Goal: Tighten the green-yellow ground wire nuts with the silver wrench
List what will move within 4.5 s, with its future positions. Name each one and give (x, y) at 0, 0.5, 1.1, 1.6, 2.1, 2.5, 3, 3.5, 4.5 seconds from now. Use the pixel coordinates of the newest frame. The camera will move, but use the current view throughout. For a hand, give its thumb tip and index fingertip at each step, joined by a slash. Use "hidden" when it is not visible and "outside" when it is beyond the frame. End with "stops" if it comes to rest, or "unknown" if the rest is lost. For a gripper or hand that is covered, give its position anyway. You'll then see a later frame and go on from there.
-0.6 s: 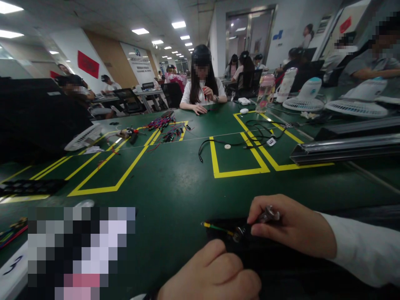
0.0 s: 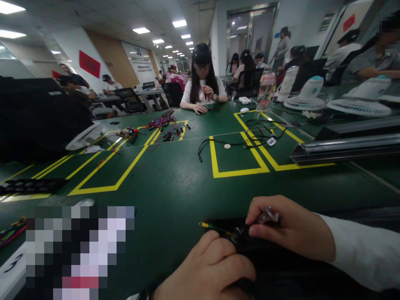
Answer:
left hand: outside outside (250, 294)/(249, 293) (255, 293)/(251, 290) (254, 286)/(254, 287) (259, 283)/(255, 290) (262, 290)/(255, 295) outside/(256, 299) outside

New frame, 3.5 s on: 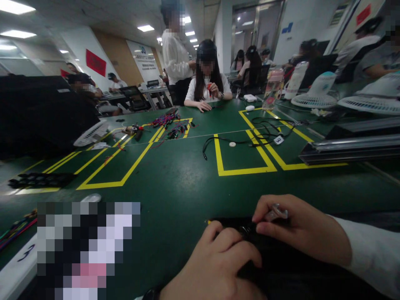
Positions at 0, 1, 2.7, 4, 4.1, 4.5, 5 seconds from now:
silver wrench: (264, 220) (264, 219) (269, 232) (265, 215) (267, 219) (266, 219) (255, 212)
left hand: outside/(264, 299) outside (217, 244)/(221, 259) (235, 248)/(226, 260) (233, 248)/(227, 259) (230, 250)/(229, 258) (238, 249)/(228, 260)
right hand: (252, 226)/(257, 228) (253, 224)/(257, 227) (253, 233)/(258, 239) (256, 222)/(260, 225) (255, 226)/(261, 229) (257, 226)/(261, 230) (249, 225)/(254, 227)

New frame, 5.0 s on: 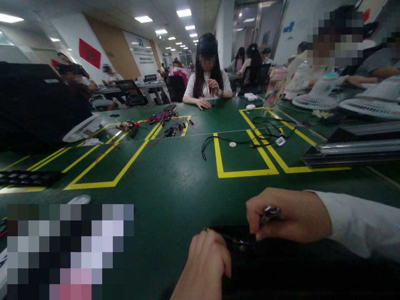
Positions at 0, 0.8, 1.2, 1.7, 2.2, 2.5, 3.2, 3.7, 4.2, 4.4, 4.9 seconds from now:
silver wrench: (261, 223) (278, 246) (278, 243) (267, 232) (283, 244) (278, 246) (273, 238) (272, 229) (283, 250) (282, 249) (277, 246)
left hand: (241, 262)/(230, 273) (219, 249)/(231, 273) (230, 261)/(232, 274) (230, 261)/(227, 279) (228, 259)/(228, 279) (222, 261)/(227, 281) (227, 268)/(224, 279) (226, 256)/(227, 280) (232, 257)/(222, 279) (231, 261)/(222, 281) (230, 255)/(223, 279)
right hand: (254, 238)/(260, 239) (262, 249)/(270, 254) (267, 246)/(272, 253) (263, 241)/(263, 246) (269, 248)/(272, 252) (265, 249)/(270, 255) (264, 245)/(268, 248) (263, 236)/(268, 240) (264, 249)/(270, 258) stops

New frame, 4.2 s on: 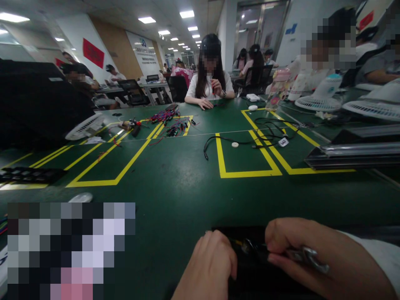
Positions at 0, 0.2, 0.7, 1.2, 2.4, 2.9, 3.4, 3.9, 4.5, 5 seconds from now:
silver wrench: (289, 253) (288, 252) (282, 248) (277, 241) (284, 248) (282, 246) (276, 239) (276, 236) (282, 247) (283, 245)
left hand: (236, 259)/(225, 281) (235, 263)/(225, 283) (233, 257)/(226, 281) (231, 254)/(230, 280) (236, 262)/(234, 285) (237, 264)/(232, 285) (237, 263)/(238, 273) (236, 264)/(235, 271) (239, 273)/(236, 273) (238, 273)/(236, 272)
right hand: (269, 251)/(275, 260) (271, 251)/(275, 260) (270, 251)/(274, 258) (270, 249)/(271, 257) (274, 252)/(270, 257) (273, 252)/(271, 257) (274, 247)/(270, 256) (272, 244)/(269, 250) (272, 252)/(274, 261) (274, 250)/(274, 257)

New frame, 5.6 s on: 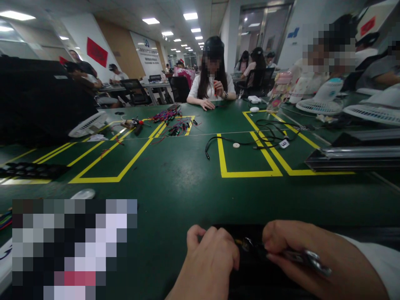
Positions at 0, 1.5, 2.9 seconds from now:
silver wrench: (288, 253) (287, 224) (285, 252)
left hand: (247, 266)/(237, 267) (237, 258)/(233, 262) (239, 258)/(244, 261)
right hand: (274, 252)/(276, 261) (269, 229)/(274, 234) (272, 252)/(274, 260)

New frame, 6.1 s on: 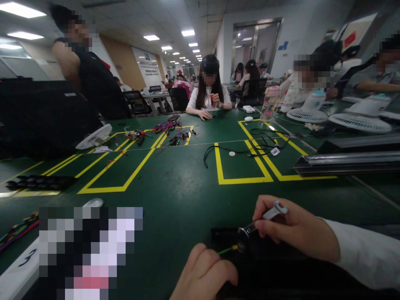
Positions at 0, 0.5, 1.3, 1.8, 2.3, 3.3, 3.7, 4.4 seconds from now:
silver wrench: (264, 218) (268, 234) (266, 239) (266, 244) (257, 235) (267, 245) (269, 244) (263, 241)
right hand: (253, 226)/(258, 228) (259, 238)/(259, 243) (259, 240)/(261, 247) (259, 246)/(259, 252) (255, 242)/(252, 247) (256, 244)/(261, 254) (256, 243)/(261, 252) (256, 244)/(258, 249)

